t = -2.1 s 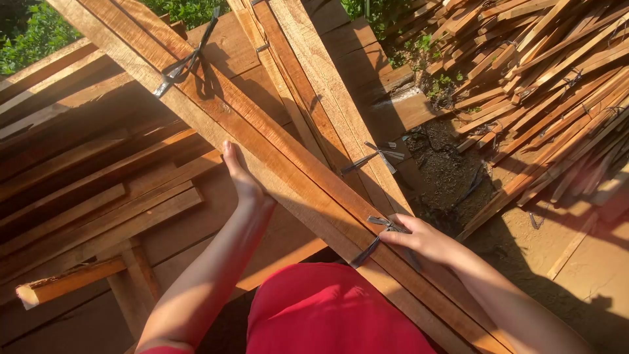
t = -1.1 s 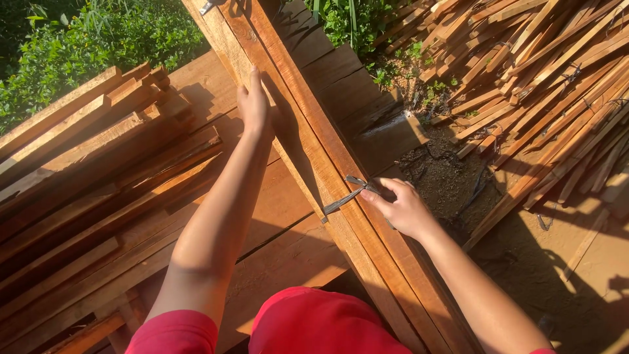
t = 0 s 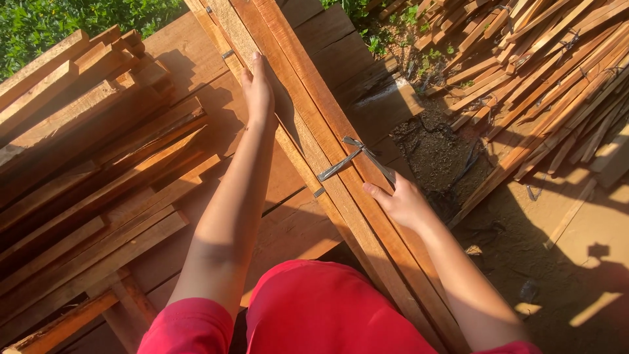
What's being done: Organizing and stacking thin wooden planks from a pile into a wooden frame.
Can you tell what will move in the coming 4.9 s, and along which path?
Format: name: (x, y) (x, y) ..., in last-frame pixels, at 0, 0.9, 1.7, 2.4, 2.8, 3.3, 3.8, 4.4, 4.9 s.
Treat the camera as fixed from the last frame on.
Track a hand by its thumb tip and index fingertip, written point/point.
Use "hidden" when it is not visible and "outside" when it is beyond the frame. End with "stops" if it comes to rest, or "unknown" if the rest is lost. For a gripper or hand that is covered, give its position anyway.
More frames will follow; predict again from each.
tied bundle of wooden planks: (319, 133) (319, 121) (354, 104) (347, 102) stops
left hand: (256, 56)/(246, 68) (268, 72)/(251, 77) (132, 244)/(134, 229) outside outside outside outside outside outside
right hand: (364, 183)/(394, 168) (360, 175)/(378, 158) (307, 211)/(319, 168) outside outside outside outside outside outside

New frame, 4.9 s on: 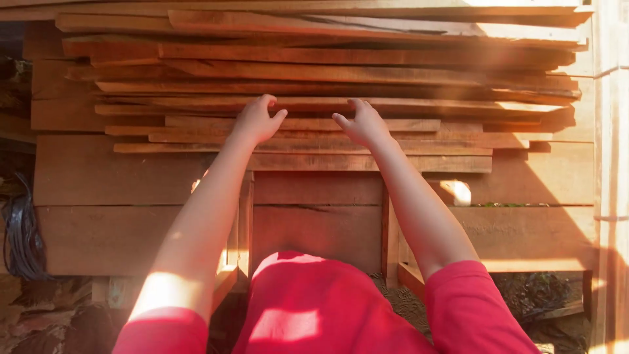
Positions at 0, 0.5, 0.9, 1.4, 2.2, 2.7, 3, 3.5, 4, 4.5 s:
thin square-ended wooden plank: (329, 104) (329, 104) (329, 106) (329, 117) (309, 166) (313, 192) (314, 185) (306, 194) (312, 197) (314, 197)
left hand: (283, 112)/(274, 102) (285, 97)/(274, 79) (280, 100)/(269, 84) (274, 121)/(273, 105) (290, 217)/(281, 191) (282, 237)/(277, 216) (281, 221)/(279, 203) (283, 214)/(282, 202) (286, 210)/(287, 198) (296, 212)/(287, 200)
right hand: (336, 117)/(350, 103) (345, 101)/(362, 79) (342, 98)/(354, 83) (348, 120)/(351, 101) (323, 213)/(334, 183) (334, 237)/(352, 217) (332, 224)/(345, 207) (324, 214)/(334, 203) (327, 214)/(336, 200) (335, 215)/(348, 201)

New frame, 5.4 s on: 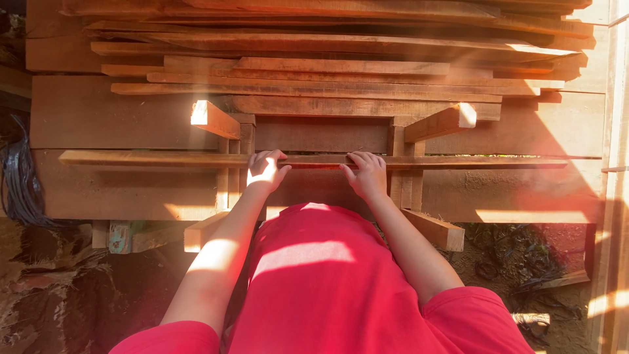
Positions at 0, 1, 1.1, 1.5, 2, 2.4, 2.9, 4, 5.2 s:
thin square-ended wooden plank: (314, 160) (316, 202) (317, 201) (315, 202) (316, 199) (311, 199) stops
thin wooden plank with pointed ends: (334, 43) (334, 43) (334, 43) (334, 43) (334, 43) (334, 43) (334, 43) (334, 43) (321, 75)
left hand: (288, 168)/(284, 160) (286, 210)/(282, 195) (286, 209)/(283, 194) (285, 205)/(275, 186) (285, 208)/(280, 196) (286, 210)/(281, 193) (288, 207)/(280, 192) (300, 155)/(294, 156) (298, 70)/(282, 57)
right hand: (343, 167)/(347, 155) (346, 203)/(347, 198) (345, 205)/(347, 197) (344, 201)/(354, 191) (348, 210)/(358, 199) (342, 208)/(348, 194) (340, 206)/(347, 192) (332, 148)/(337, 144) (348, 76)/(351, 62)

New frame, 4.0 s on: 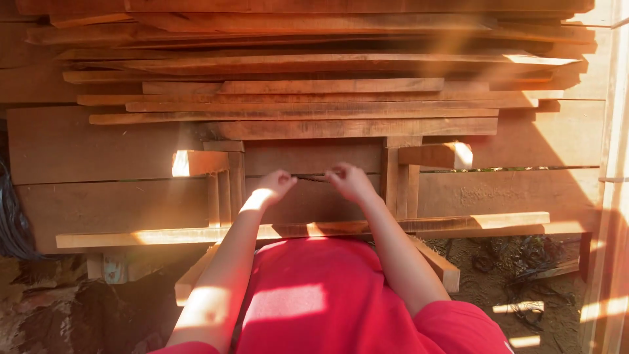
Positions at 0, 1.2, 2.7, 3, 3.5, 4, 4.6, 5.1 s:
thin wooden plank with pointed ends: (334, 64) (315, 108) (308, 168) (306, 171) (306, 177) (307, 184) (305, 196) (305, 201)
left hand: (296, 181)/(289, 180) (290, 115)/(272, 98) (276, 178)/(276, 168) (276, 178)/(277, 170) (291, 184)/(279, 173) (287, 196)/(278, 177) (286, 195)/(279, 191) (282, 206)/(279, 193)
right hand: (328, 178)/(333, 171) (343, 115)/(345, 101) (332, 176)/(338, 165) (331, 179)/(336, 165) (325, 183)/(340, 174) (325, 194)/(340, 179) (329, 202)/(338, 194) (330, 211)/(339, 196)

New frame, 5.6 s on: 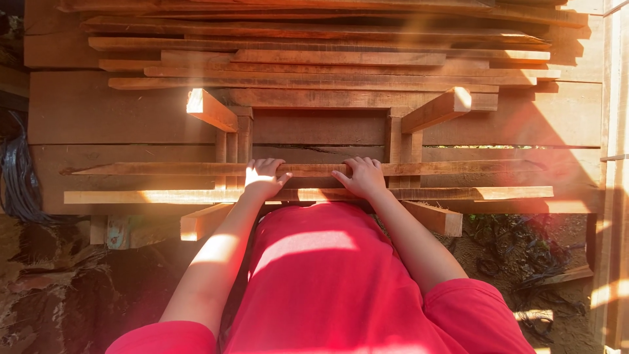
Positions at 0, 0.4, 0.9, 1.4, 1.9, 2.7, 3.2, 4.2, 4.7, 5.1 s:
thin wooden plank with pointed ends: (309, 169) (311, 182) (311, 183) (312, 180) (322, 171) stops
pale plank with a dark streak: hidden hidden hidden hidden hidden outside outside (334, 12) stops
long pale wooden plank: hidden hidden hidden hidden hidden outside outside outside outside (288, 50)
left hand: (289, 174)/(283, 163) (288, 184)/(281, 178) (291, 184)/(281, 181) (296, 178)/(281, 182) (295, 135)/(290, 134) outside outside outside (258, 4)/outside (268, 1)/(261, 3)
right hand: (335, 173)/(344, 164) (338, 184)/(344, 177) (337, 182)/(347, 180) (334, 175)/(348, 178) (336, 118)/(341, 116) outside (351, 8)/(362, 5) outside (381, 1)/outside (372, 23)/(378, 17)

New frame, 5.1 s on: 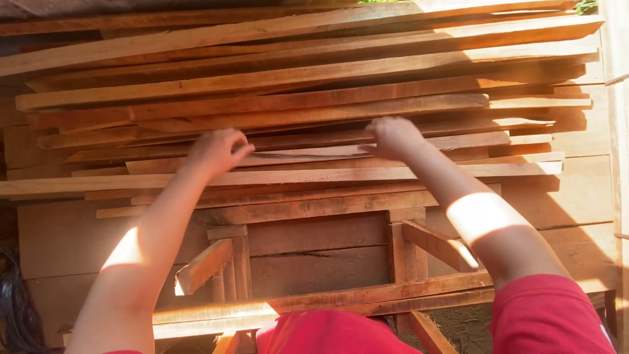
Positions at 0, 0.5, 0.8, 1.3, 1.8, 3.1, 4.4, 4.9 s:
pair of long wooden planks: (305, 67) (305, 67) (291, 64) (293, 87) (287, 163) (296, 163) stops
long pale wooden plank: (275, 27) (275, 27) (275, 27) (275, 27) (275, 27) (292, 119) (307, 304) (292, 276)
left hand: (250, 149)/(243, 148) (253, 89)/(226, 48) (254, 92)/(226, 57) (255, 111)/(236, 78) (247, 176)/(235, 156) (226, 127)/(225, 114) (261, 282)/(251, 263) (263, 272)/(267, 255)
right hand: (363, 149)/(369, 139) (340, 83)/(354, 26) (339, 81)/(351, 36) (342, 99)/(350, 64) (343, 163)/(343, 152) (362, 129)/(369, 105) (365, 284)/(375, 257) (350, 267)/(359, 251)

